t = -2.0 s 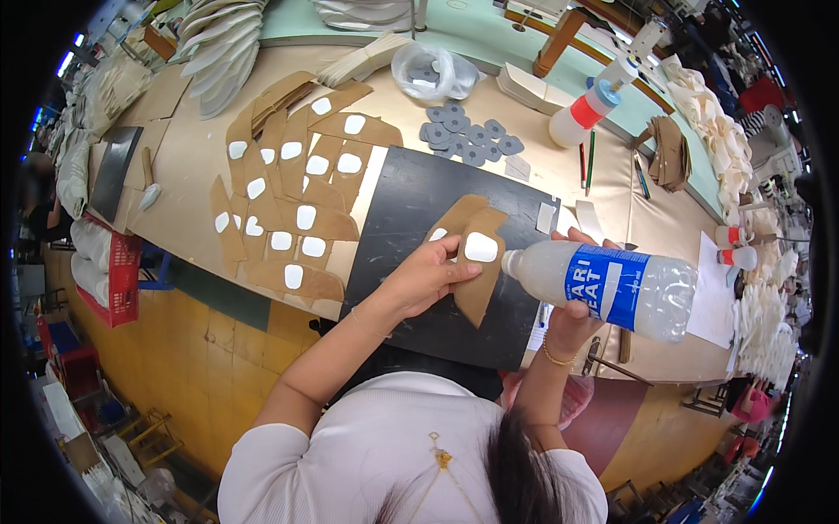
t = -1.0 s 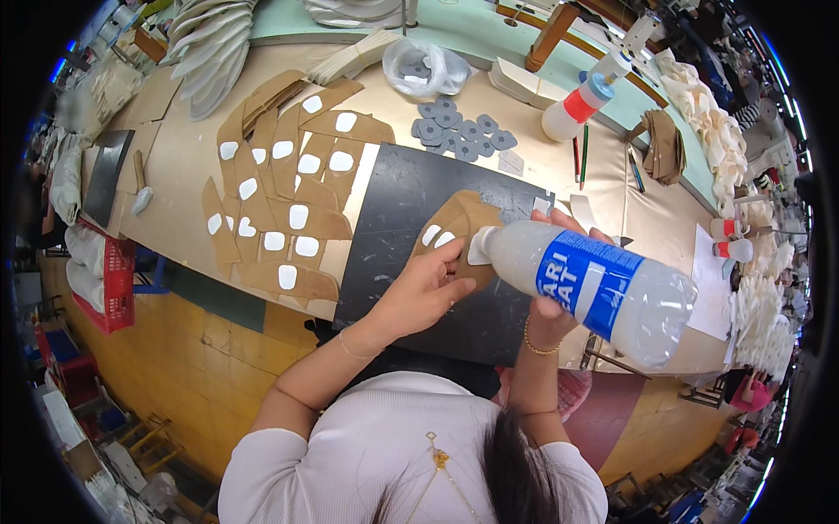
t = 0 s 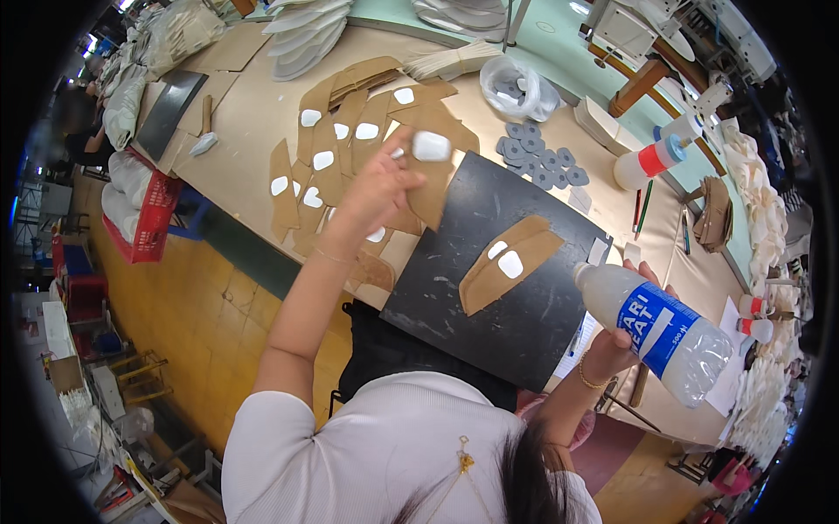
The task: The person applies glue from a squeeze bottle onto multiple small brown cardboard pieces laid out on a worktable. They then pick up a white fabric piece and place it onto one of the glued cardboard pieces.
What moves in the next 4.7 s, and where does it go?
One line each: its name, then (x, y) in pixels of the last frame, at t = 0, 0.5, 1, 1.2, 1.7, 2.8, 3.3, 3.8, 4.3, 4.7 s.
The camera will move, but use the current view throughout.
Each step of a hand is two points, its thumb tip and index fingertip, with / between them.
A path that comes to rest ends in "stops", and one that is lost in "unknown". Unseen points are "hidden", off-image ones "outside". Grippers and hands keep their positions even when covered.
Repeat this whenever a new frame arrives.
plastic bottle with blue label: (652, 327) (645, 323) (646, 333) (642, 330) (637, 329) (613, 329) (624, 326) (661, 325) (648, 314) (644, 311)
brown cardboard piece with white patch: (430, 153) (404, 171) stops
brown cardboard piece with white patch: (510, 265) (510, 265) (510, 265) (514, 267) (529, 263) (535, 264) (533, 270) (449, 268) (354, 229) (354, 229)
left hand: (421, 173)/(415, 127) (409, 219)/(396, 194) (498, 281)/(483, 259) (501, 286)/(490, 265) (524, 291)/(534, 253) (532, 304)/(542, 260) (530, 308)/(540, 257) (425, 285)/(466, 251) (330, 220)/(345, 196) (434, 263)/(430, 238)
right hand: (616, 333)/(671, 283) (607, 337)/(663, 277) (608, 348)/(664, 285) (605, 347)/(659, 280) (591, 347)/(657, 281) (556, 364)/(632, 270) (557, 347)/(640, 279) (633, 329)/(672, 286) (620, 319)/(662, 274) (614, 319)/(658, 270)

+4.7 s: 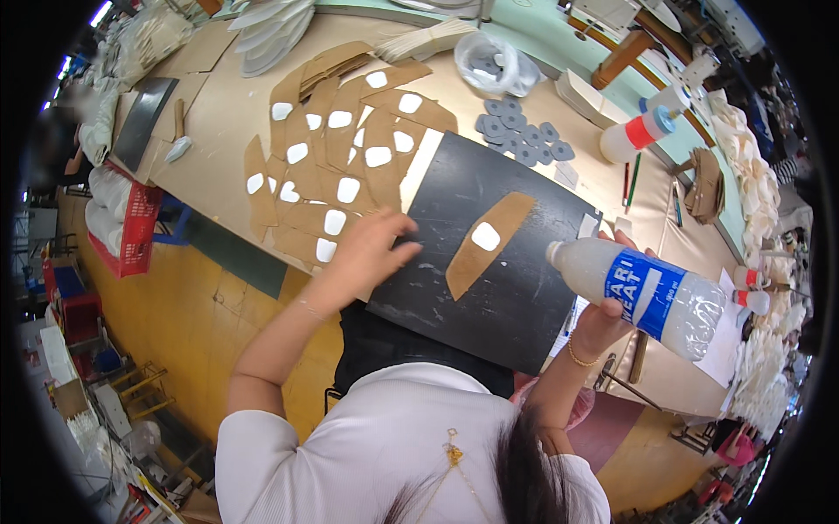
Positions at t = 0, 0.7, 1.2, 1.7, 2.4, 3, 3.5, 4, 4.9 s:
plastic bottle with blue label: (640, 291) (642, 300) (629, 302) (631, 302) (675, 332) (650, 307) (668, 313) (690, 315) (671, 310)
brown cardboard piece with white patch: (485, 238) (506, 255) (528, 254) (527, 253) (522, 262) (407, 199) (450, 275) (464, 292) (464, 292)
small white fabric square: (589, 228) (589, 228) (589, 228) (589, 228) (589, 228) (589, 228) (589, 228) (589, 228) (605, 237)
left hand: (416, 250)/(410, 225) (505, 267)/(507, 240) (522, 284)/(530, 238) (522, 288)/(533, 236) (500, 291)/(521, 239) (393, 218)/(398, 181) (426, 275)/(464, 249) (562, 237)/(574, 210) (596, 230)/(593, 227)
right hand: (608, 301)/(652, 246) (602, 310)/(648, 257) (564, 334)/(636, 248) (550, 329)/(631, 248) (639, 343)/(691, 281) (619, 322)/(665, 262) (644, 317)/(677, 273) (678, 304)/(695, 294) (641, 311)/(677, 274)

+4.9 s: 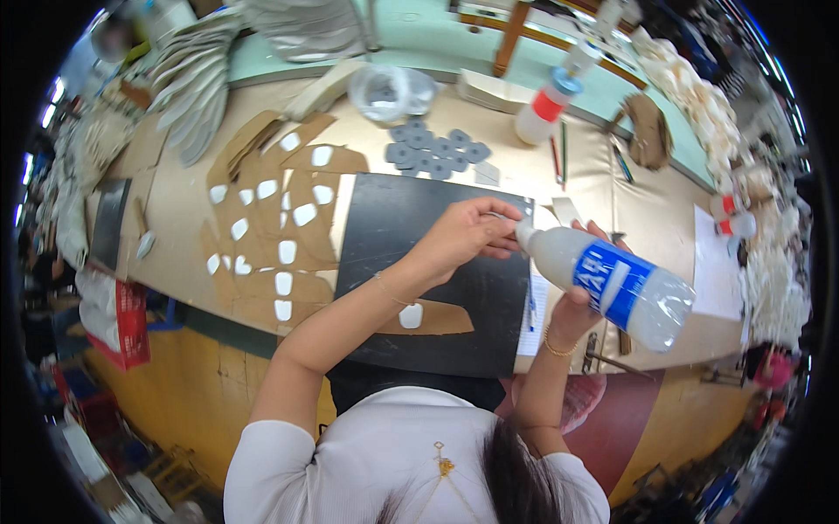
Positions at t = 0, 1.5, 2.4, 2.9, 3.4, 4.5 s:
plastic bottle with blue label: (610, 282) (573, 147) (566, 143) (556, 145) stops
small white fabric square: (523, 228) (592, 111) stops
left hand: (514, 223)/(516, 220) (358, 209)/(358, 225) (325, 163)/(333, 161) (330, 142)/(327, 148) (328, 150)/(333, 143) (260, 350)/(230, 324)
right hand: (575, 293)/(621, 238) (578, 144)/(556, 122) (593, 156)/(549, 127) (570, 200)/(531, 192) (540, 206)/(506, 203) (564, 78)/(587, 57)

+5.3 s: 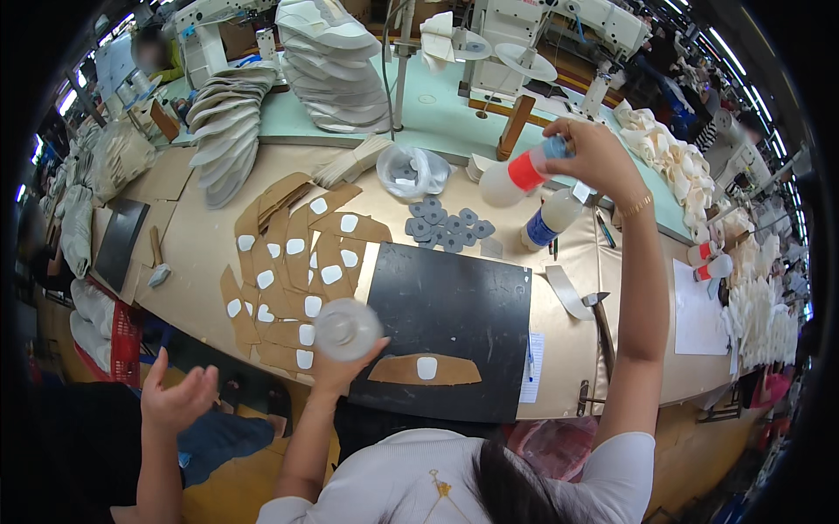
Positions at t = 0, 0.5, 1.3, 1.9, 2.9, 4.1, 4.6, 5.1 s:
squeeze bottle with red band: (516, 177) (475, 302) (500, 312) (510, 356) (542, 376) (526, 385) (570, 358) (524, 398)
blue nozzle cap: (556, 151) (491, 291) (519, 305) (539, 337) (582, 351) hidden hidden hidden
clear unlabeled plastic glue bottle: (346, 330) (422, 270) stops
left hand: (378, 341)/(357, 312) (443, 303)/(425, 263) (519, 323)/(503, 287) (518, 372)/(516, 346) (548, 395)/(557, 350) (570, 411)/(588, 376) (590, 384)/(584, 343) (564, 419)/(597, 388)
right hand: (549, 165)/(553, 140) (488, 310)/(499, 277) (484, 322)/(524, 293) (507, 348)/(536, 323) (560, 367)/(572, 338) (586, 339)/(590, 309) (602, 362)/(614, 330) (573, 380)/(574, 328)

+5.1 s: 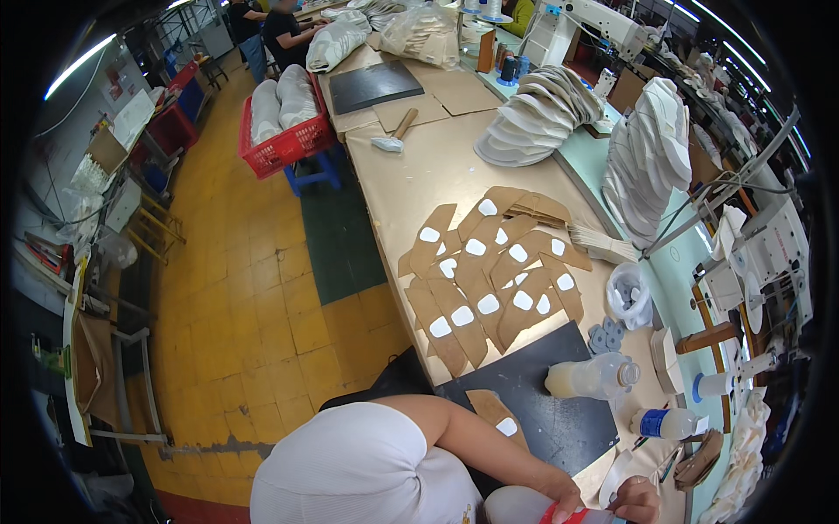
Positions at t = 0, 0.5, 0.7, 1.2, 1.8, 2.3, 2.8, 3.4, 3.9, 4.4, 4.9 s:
squeeze bottle with red band: (544, 512) (587, 521) (560, 518) (552, 515) (586, 459) stops
clear unlabeled plastic glue bottle: (591, 377) (591, 377) (591, 377) (591, 377) (591, 377) (591, 377) (608, 368) (679, 424) outside outside (680, 497)
left hand: outside outside outside outside (580, 477)/(604, 450) (538, 481)/(585, 438) (611, 395)/(625, 337) (713, 364)/(717, 323) (705, 503)/(710, 478) (567, 469)/(601, 426) (568, 472)/(600, 443)
right hand: outside/(624, 500) outside outside/(632, 518) outside (599, 505)/(621, 508) (593, 495)/(618, 498) (623, 502)/(644, 494) (618, 517)/(704, 485) unknown

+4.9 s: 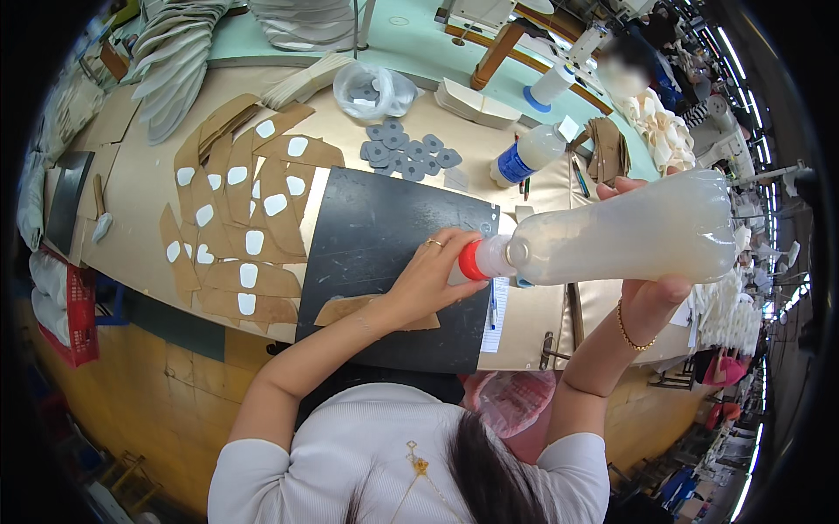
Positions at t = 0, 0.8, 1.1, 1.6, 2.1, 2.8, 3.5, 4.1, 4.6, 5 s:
clear unlabeled plastic glue bottle: (624, 240) (614, 229) (614, 229) (612, 231) (612, 232) (599, 210) (574, 203) (594, 213) (619, 229) (611, 235)
left hand: (480, 286)/(478, 236) (475, 368)/(482, 341) (474, 397)/(483, 386) (475, 386)/(485, 379) (477, 387)/(486, 379) (465, 388)/(478, 377) (458, 390)/(471, 383) (464, 388)/(476, 378) (471, 389)/(482, 378) (475, 390)/(485, 380)
right hand: (680, 292)/(664, 169) (612, 288)/(624, 161) (603, 278)/(604, 167) (608, 271)/(608, 174) (608, 261)/(608, 184) (557, 255)/(555, 189) (564, 290)/(536, 154) (562, 275)/(549, 155) (610, 279)/(590, 184) (613, 306)/(605, 184)

